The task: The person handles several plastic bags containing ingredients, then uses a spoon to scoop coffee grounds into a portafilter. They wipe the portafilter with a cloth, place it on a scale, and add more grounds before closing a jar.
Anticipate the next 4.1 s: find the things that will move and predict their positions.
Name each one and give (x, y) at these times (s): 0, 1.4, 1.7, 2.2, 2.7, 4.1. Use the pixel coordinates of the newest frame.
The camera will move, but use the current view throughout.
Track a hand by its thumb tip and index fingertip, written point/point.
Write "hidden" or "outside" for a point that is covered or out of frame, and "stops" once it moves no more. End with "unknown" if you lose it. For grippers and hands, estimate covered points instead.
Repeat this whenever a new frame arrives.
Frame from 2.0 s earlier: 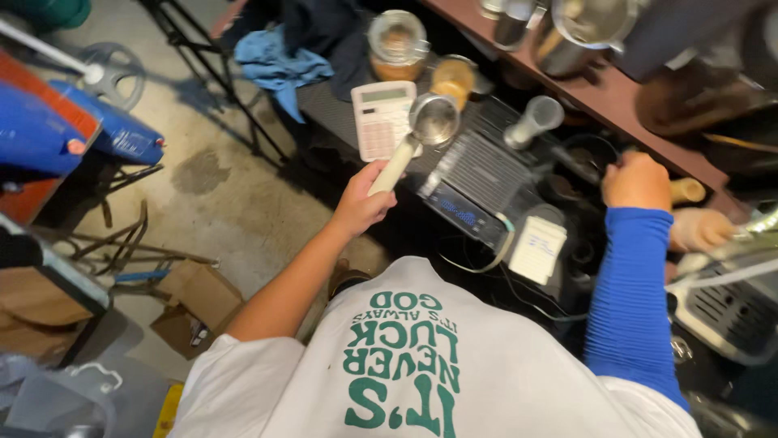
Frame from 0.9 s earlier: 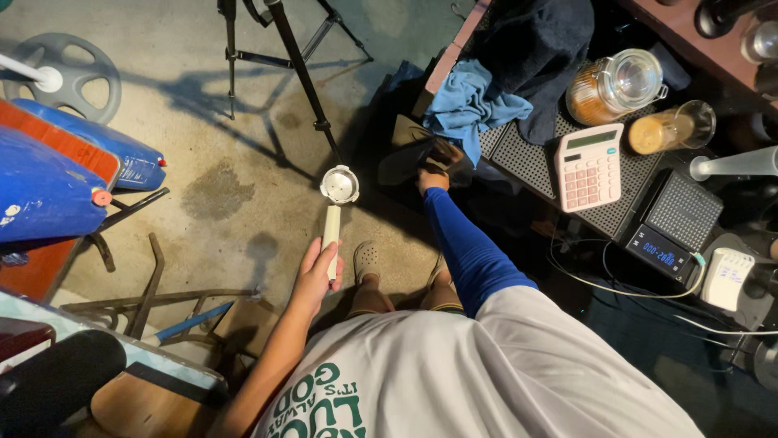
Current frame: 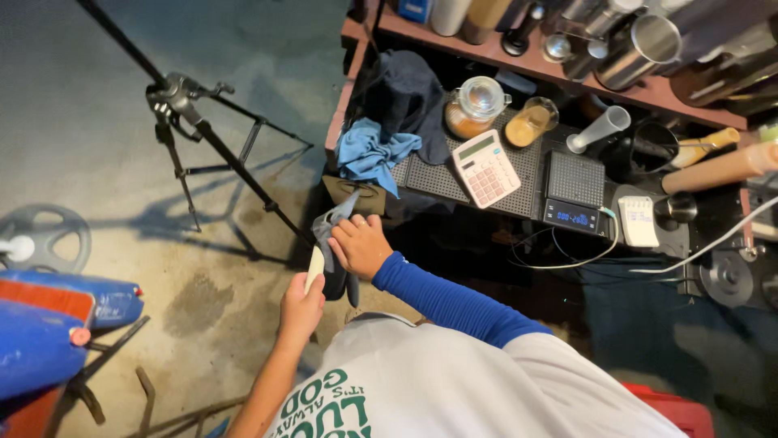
portafilter with cream handle: (317, 258) (332, 243) (330, 241) (337, 238) (346, 238) (342, 214)
grey wiping cloth: (333, 237) (347, 215) (345, 215) (350, 207) (361, 212) (350, 191)
left hand: (324, 278)/(324, 285) (332, 270)/(328, 270) (333, 270)/(323, 268) (338, 268)/(328, 261) (341, 263)/(338, 265) (351, 241)/(338, 237)
right hand: (333, 243)/(337, 239) (344, 224)/(367, 231) (342, 217)/(360, 226) (350, 210)/(356, 210) (365, 220)/(369, 211) (352, 186)/(354, 189)

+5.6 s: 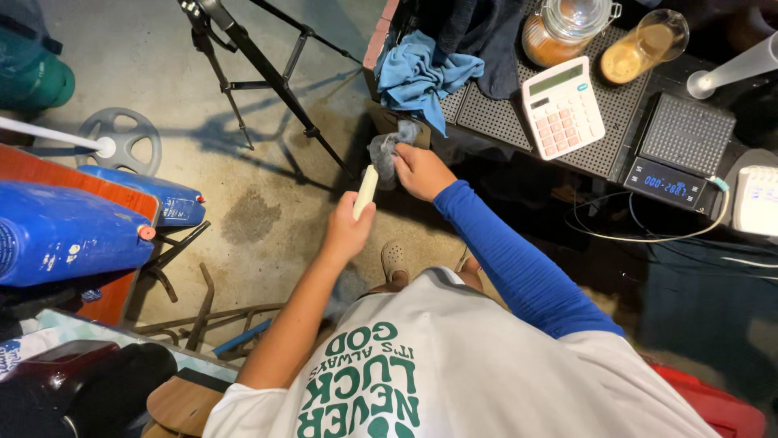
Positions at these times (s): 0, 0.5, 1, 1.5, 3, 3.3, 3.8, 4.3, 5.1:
portafilter with cream handle: (370, 180) (379, 210) (377, 249) (388, 231) (384, 196) (393, 189) (396, 194) (364, 205) (375, 204)
grey wiping cloth: (389, 151) (395, 186) (389, 200) (401, 185) (406, 185) (400, 168) (409, 199) (419, 170) (410, 221)
left hand: (373, 204)/(364, 200) (384, 233)/(373, 229) (372, 261)/(381, 261) (393, 257)/(380, 250) (372, 223)/(363, 208) (388, 216)/(375, 201) (387, 229)/(372, 208) (360, 244)/(357, 236) (372, 239)/(364, 234)
right hand: (387, 156)/(393, 158) (398, 163)/(409, 174) (399, 234)/(393, 213) (396, 194)/(402, 203) (400, 162)/(406, 143) (396, 140)/(400, 129) (412, 177)/(414, 175) (437, 172)/(451, 160) (408, 214)/(400, 210)

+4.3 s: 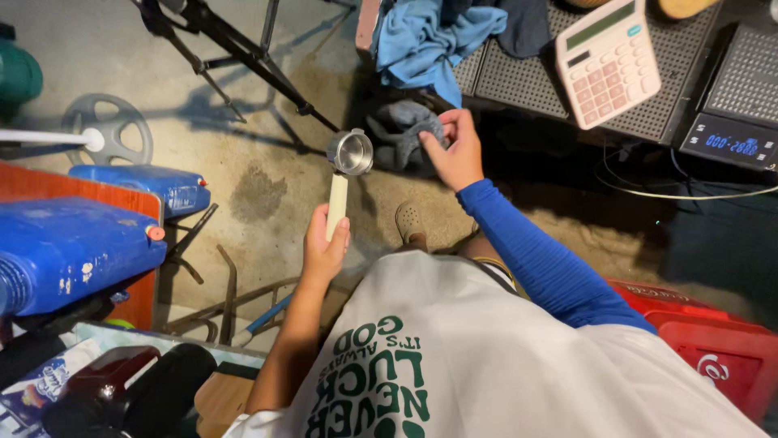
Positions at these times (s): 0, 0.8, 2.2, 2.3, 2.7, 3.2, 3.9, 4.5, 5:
portafilter with cream handle: (342, 180) (351, 179) (365, 231) (403, 225) (574, 79) (593, 39) (614, 65) (634, 90) (634, 90)
grey wiping cloth: (404, 134) (398, 191) hidden hidden hidden hidden hidden hidden hidden
pink calculator: (607, 61) (607, 61) (607, 61) (614, 75) (712, 104) (653, 111) (160, 417) hidden hidden
left hand: (347, 220)/(344, 211) (358, 214)/(349, 209) (375, 252)/(377, 251) (406, 243)/(404, 248) (519, 122)/(501, 123) (570, 37)/(559, 0) (204, 396)/(195, 406) (201, 282)/(189, 289) (524, 245)/(520, 206)
right hand: (425, 134)/(439, 118) (395, 184)/(386, 180) (526, 113)/(598, 37) (528, 117)/(607, 28) (633, 151)/(670, 64) (636, 142)/(651, 56) (364, 283)/(297, 251) (420, 251)/(392, 204) (568, 144)/(506, 142)

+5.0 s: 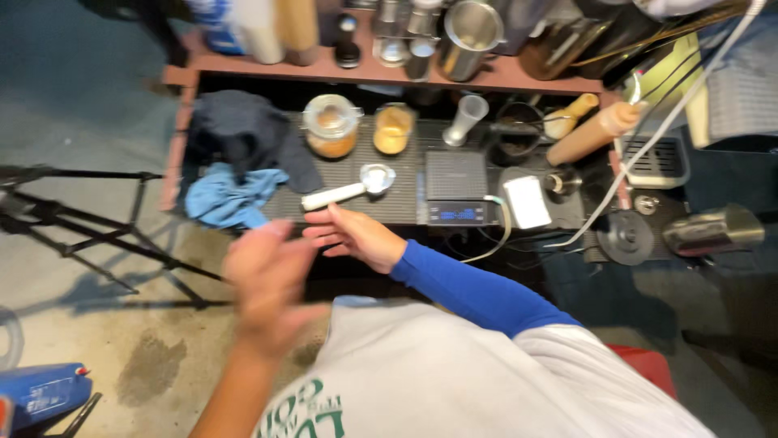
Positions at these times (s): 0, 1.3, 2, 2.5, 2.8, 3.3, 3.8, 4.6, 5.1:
clear coffee grounds jar: (562, 46) (562, 46) (562, 46) (562, 46) (562, 46) (562, 46) (537, 135) (308, 248) (250, 257)
dark round lid with gold knob: hidden hidden hidden hidden hidden hidden (563, 148) (343, 223) (307, 154)
left hand: (314, 291)/(297, 262) (403, 133)/(414, 143) (455, 185)/(447, 131) (406, 145)/(416, 109) (426, 245)/(420, 228) (370, 201)/(374, 194) (512, 199)/(528, 80) (309, 293)/(290, 232) (261, 296)/(228, 236)
right hand: (332, 210)/(305, 221) (417, 63)/(422, 39) (566, 62)/(596, 43) (385, 273)/(383, 267) (449, 249)/(417, 226) (572, 22)/outside (543, 195)/(597, 169) (335, 247)/(321, 191) (314, 196)/(336, 163)

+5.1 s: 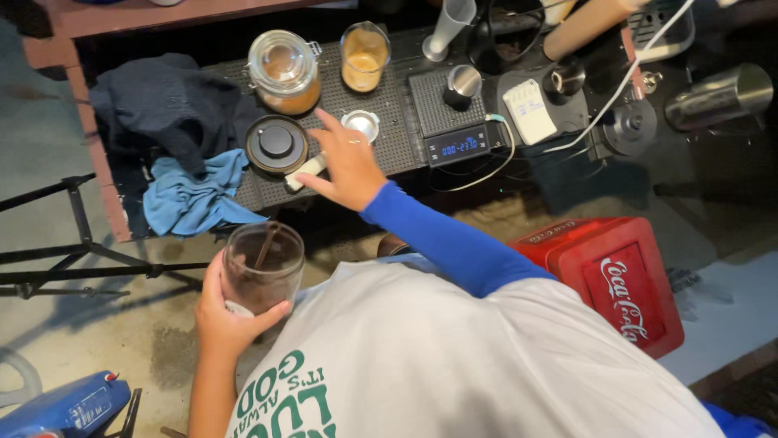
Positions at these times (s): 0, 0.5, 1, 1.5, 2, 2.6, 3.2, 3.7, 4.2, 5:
clear coffee grounds jar: (261, 273) (395, 154) (497, 103) (513, 78) (503, 72) (500, 61) (439, 98) (483, 66) (504, 58) (448, 84)
long metal spoon: (264, 247) (394, 146) (455, 118) (520, 88) (492, 87) (498, 63) (497, 73) (516, 59) (500, 74) (507, 64)
left hand: (286, 304)/(226, 252) (386, 207)/(357, 120) (464, 143)/(495, 59) (481, 129)/(512, 33) (477, 125)/(501, 26) (475, 119)/(484, 18) (432, 150)/(411, 64) (465, 122)/(468, 27) (479, 114)/(494, 16) (443, 137)/(425, 48)
right hand: (307, 178)/(321, 133) (484, 173)/(493, 133) (505, 115)/(515, 102) (526, 97)/(520, 86) (509, 87)/(505, 94) (532, 45)/(524, 59) (508, 73)/(507, 67) (532, 79)/(527, 65) (523, 55)/(514, 64) (526, 58)/(524, 60)

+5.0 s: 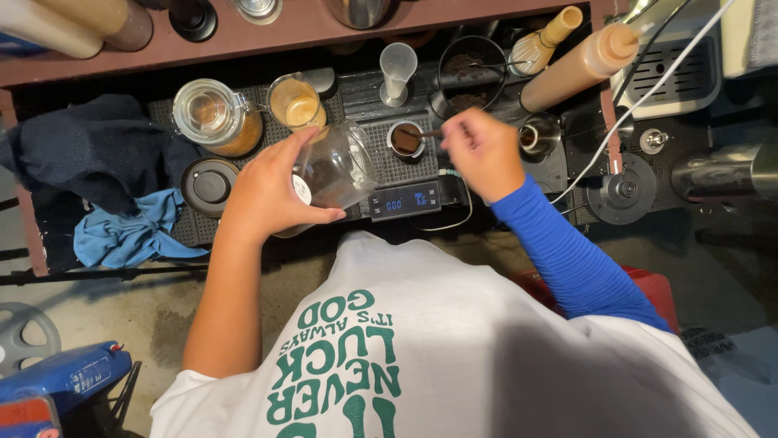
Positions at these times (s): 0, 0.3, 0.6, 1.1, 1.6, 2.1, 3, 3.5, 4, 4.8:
clear coffee grounds jar: (332, 170) (325, 174) (329, 165) (328, 167) (326, 170) (323, 174) (328, 175) (351, 183) (274, 229) (178, 304)
dark round lid with gold knob: (210, 186) (210, 186) (210, 186) (210, 186) (210, 186) (210, 186) (210, 186) (210, 186) (210, 186) (194, 149)
long metal spoon: (428, 135) (420, 147) (421, 143) (428, 141) (432, 139) (433, 141) (439, 142) (388, 189) (289, 226) (166, 272)
left hand: (339, 219)/(316, 127) (334, 222)/(309, 131) (335, 217)/(309, 123) (334, 222)/(307, 128) (332, 221)/(305, 127) (332, 221)/(307, 128) (336, 225)/(310, 133) (350, 235)/(328, 140) (294, 282)/(246, 201) (202, 327)/(131, 276)
right hand: (449, 130)/(449, 130) (433, 168)/(434, 163) (440, 157)/(439, 156) (449, 149)/(449, 148) (452, 144)/(452, 146) (462, 141)/(462, 144) (467, 132)/(466, 135) (421, 183)/(415, 178) (298, 229)/(273, 213) (200, 217)/(163, 158)

